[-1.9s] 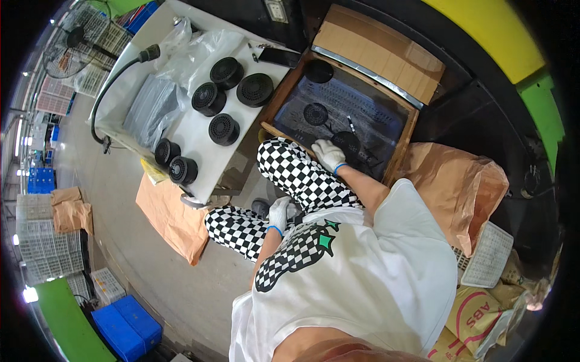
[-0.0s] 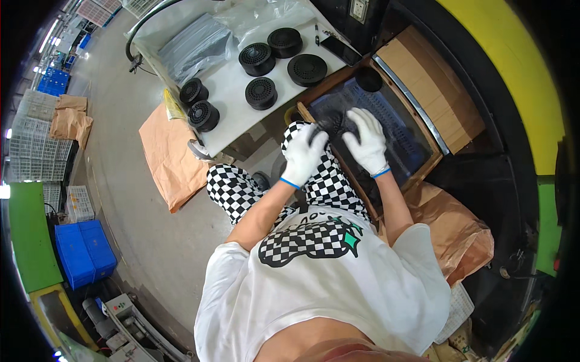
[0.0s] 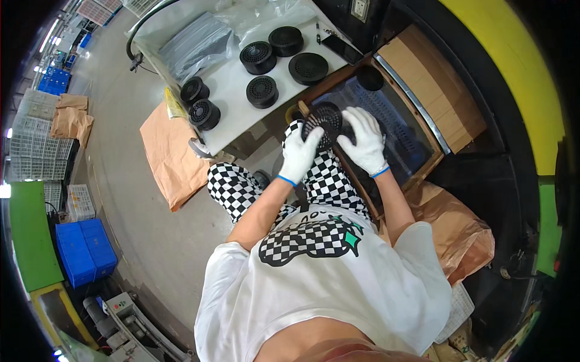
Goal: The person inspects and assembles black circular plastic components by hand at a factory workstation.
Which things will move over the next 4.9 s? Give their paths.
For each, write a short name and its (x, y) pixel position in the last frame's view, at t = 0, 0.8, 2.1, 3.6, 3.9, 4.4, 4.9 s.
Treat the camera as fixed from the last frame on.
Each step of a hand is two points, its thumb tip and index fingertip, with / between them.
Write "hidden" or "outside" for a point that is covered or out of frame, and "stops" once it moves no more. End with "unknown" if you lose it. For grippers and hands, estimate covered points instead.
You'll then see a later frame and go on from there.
small black perforated disc: (325, 119) (306, 137) (310, 142) (304, 169) (294, 149) (283, 152) (289, 158)
large black perforated disc: (321, 130) (309, 140) (286, 132) (299, 185) (293, 158) (287, 161) (289, 176)
left hand: (322, 137)/(321, 131) (297, 136)/(300, 131) (279, 132)/(279, 125) (286, 144)/(283, 166) (260, 136)/(266, 157) (249, 141)/(261, 160) (262, 131)/(274, 149)
right hand: (350, 131)/(352, 118) (341, 121)/(338, 117) (330, 130)/(325, 130) (318, 133)/(289, 144) (308, 140)/(305, 136) (300, 139)/(295, 143) (311, 125)/(279, 139)

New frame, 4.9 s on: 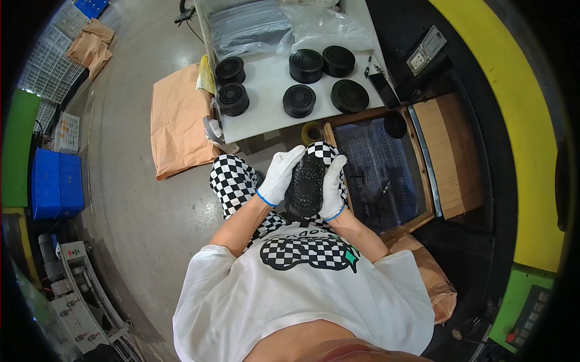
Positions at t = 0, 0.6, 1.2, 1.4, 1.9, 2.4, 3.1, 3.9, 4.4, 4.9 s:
small black perforated disc: (308, 175) (319, 123) (300, 101) stops
large black perforated disc: (306, 192) (341, 118) (349, 99) stops
left hand: (299, 143)/(302, 163) (310, 105)/(309, 108) (284, 103)/(273, 99) (279, 133)/(275, 127) (292, 192)/(293, 192) (293, 196)/(293, 197) (295, 198)/(295, 198) (295, 199)/(295, 200) (297, 198)/(296, 199) (299, 207)/(298, 209)
right hand: (341, 154)/(307, 155) (364, 108)/(358, 113) (366, 103)/(365, 109) (377, 142)/(379, 143) (365, 194)/(371, 185) (349, 202)/(358, 194) (364, 211)/(374, 207) (358, 233)/(364, 214) (362, 216)/(371, 204) (342, 196)/(348, 193)

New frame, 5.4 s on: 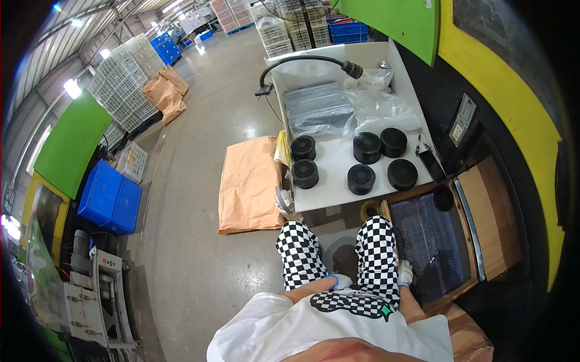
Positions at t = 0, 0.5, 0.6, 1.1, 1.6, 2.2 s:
left hand: (345, 288)/(346, 288) (350, 287)/(347, 285) (352, 284)/(347, 282) (353, 278)/(350, 270) (353, 277)/(349, 274) (352, 284)/(346, 283)

